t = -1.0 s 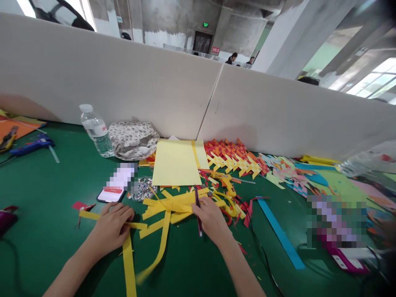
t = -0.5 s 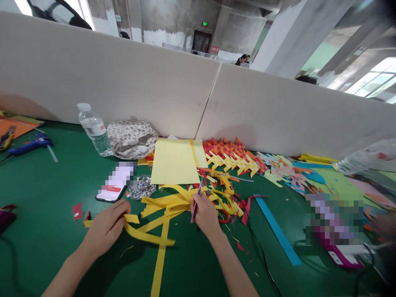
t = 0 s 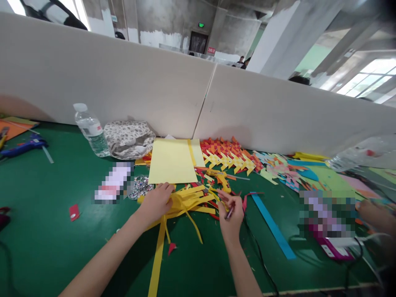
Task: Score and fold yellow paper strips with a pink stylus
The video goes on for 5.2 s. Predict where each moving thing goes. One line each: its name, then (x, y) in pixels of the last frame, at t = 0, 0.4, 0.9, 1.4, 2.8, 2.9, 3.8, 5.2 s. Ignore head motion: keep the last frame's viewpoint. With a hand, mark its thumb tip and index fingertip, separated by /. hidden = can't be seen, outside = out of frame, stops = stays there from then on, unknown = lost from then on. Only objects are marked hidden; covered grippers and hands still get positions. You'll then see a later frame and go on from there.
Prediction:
pink stylus: (182, 223) (169, 247) (202, 218) (217, 201) (182, 183) (184, 183) (198, 190) hidden
bunch of yellow paper strips: (179, 201) (179, 202) (169, 186) hidden (144, 180) (145, 180) (142, 176) (133, 189)
pale yellow paper sheet: (172, 162) (172, 162) (172, 162) (172, 162) (173, 160) (173, 160) (188, 164) (150, 182)
long yellow paper strip: (158, 257) (158, 257) (164, 214) hidden hidden hidden hidden hidden
yellow paper strip: (194, 224) (194, 224) (186, 207) (203, 200) (163, 184) (163, 184) hidden hidden
left hand: (171, 198)/(174, 193) (178, 217)/(180, 195) (172, 181)/(173, 179) unknown

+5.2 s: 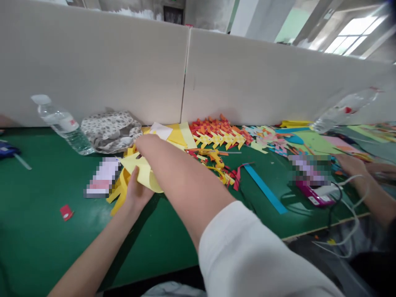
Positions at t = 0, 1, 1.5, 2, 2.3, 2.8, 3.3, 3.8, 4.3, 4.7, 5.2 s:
pink stylus: hidden (192, 173) (197, 173) (203, 166) (193, 161) (191, 161) stops
pale yellow paper sheet: (144, 171) (163, 163) (163, 166) (153, 163) (153, 164) (163, 163) (165, 183) (169, 182) stops
left hand: (143, 168)/(152, 162) (153, 171)/(156, 165) (161, 176)/(159, 166) (153, 170)/(150, 164) (153, 170)/(150, 164) (168, 180)/(164, 172) (136, 165)/(140, 159) (144, 170)/(143, 163) stops
right hand: (136, 153)/(136, 150) (179, 175)/(190, 173) (181, 176)/(196, 175) (200, 175)/(197, 167) (198, 168)/(204, 155) (197, 166)/(204, 163) (194, 167)/(200, 163) (197, 165)/(204, 161) stops

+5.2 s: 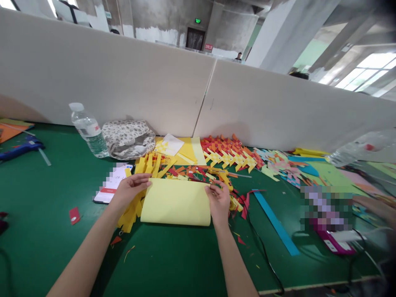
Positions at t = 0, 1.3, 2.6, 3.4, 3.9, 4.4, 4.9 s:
pale yellow paper sheet: (178, 202) (177, 202) (177, 201) (178, 204) (180, 223) (180, 225) (177, 226)
left hand: (153, 183)/(151, 176) (152, 184)/(150, 175) (153, 182)/(151, 178) (153, 185)/(152, 182) (145, 203)/(152, 202) (159, 213)/(186, 208) (163, 214)/(184, 211)
right hand: (206, 185)/(214, 182) (208, 185)/(214, 182) (207, 185)/(213, 183) (207, 186)/(213, 184) (203, 197)/(202, 196) (204, 197)/(202, 196) (181, 213)/(184, 217)

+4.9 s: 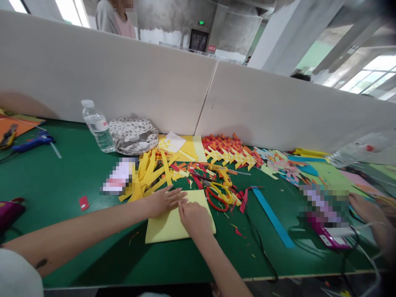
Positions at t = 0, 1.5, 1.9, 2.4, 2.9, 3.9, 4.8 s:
pale yellow paper sheet: (179, 217) (179, 219) (178, 219) (179, 215) (178, 205) (177, 200) (180, 200)
left hand: (165, 206)/(185, 204) (167, 203)/(188, 204) (167, 205)/(188, 205) (162, 242)/(168, 235) (166, 202)/(162, 210) (160, 190)/(161, 193) (165, 198)/(171, 193)
right hand: (182, 204)/(185, 209) (203, 226)/(206, 236) (203, 228)/(196, 223) (191, 239)/(195, 222) (193, 206)/(197, 208) (194, 191)/(197, 194) (192, 190)/(198, 193)

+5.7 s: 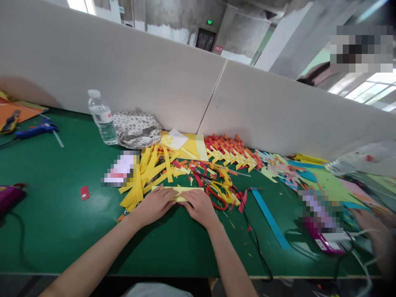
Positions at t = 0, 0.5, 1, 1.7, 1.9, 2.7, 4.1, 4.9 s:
pale yellow paper sheet: (179, 195) (204, 171) (188, 179) (181, 189) (178, 188) (173, 185) (183, 190) (183, 190)
left hand: (173, 201)/(179, 194) (168, 186)/(165, 178) (178, 176)/(177, 173) (176, 186)/(177, 180) (175, 184)/(176, 181) (180, 183)/(180, 181) (177, 178)/(181, 177) (178, 179)/(179, 180)
right hand: (183, 202)/(178, 195) (211, 181)/(204, 179) (200, 176)/(184, 174) (190, 179)/(192, 174) (188, 181)/(194, 176) (183, 185)/(182, 177) (189, 180)/(194, 173) (187, 181)/(196, 174)

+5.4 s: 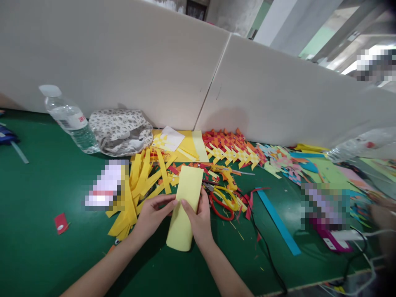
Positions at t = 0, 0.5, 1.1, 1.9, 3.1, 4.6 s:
pale yellow paper sheet: (185, 208) (185, 207) (185, 209) (175, 200) (168, 190) (168, 228)
left hand: (178, 200)/(178, 197) (177, 200)/(178, 196) (177, 201)/(177, 198) (167, 190)/(160, 186) (157, 184)/(144, 190) (172, 195)/(173, 199)
right hand: (185, 199)/(198, 184) (184, 200)/(197, 184) (183, 201)/(195, 186) (193, 194)/(202, 182) (180, 201)/(179, 194) (180, 203)/(186, 215)

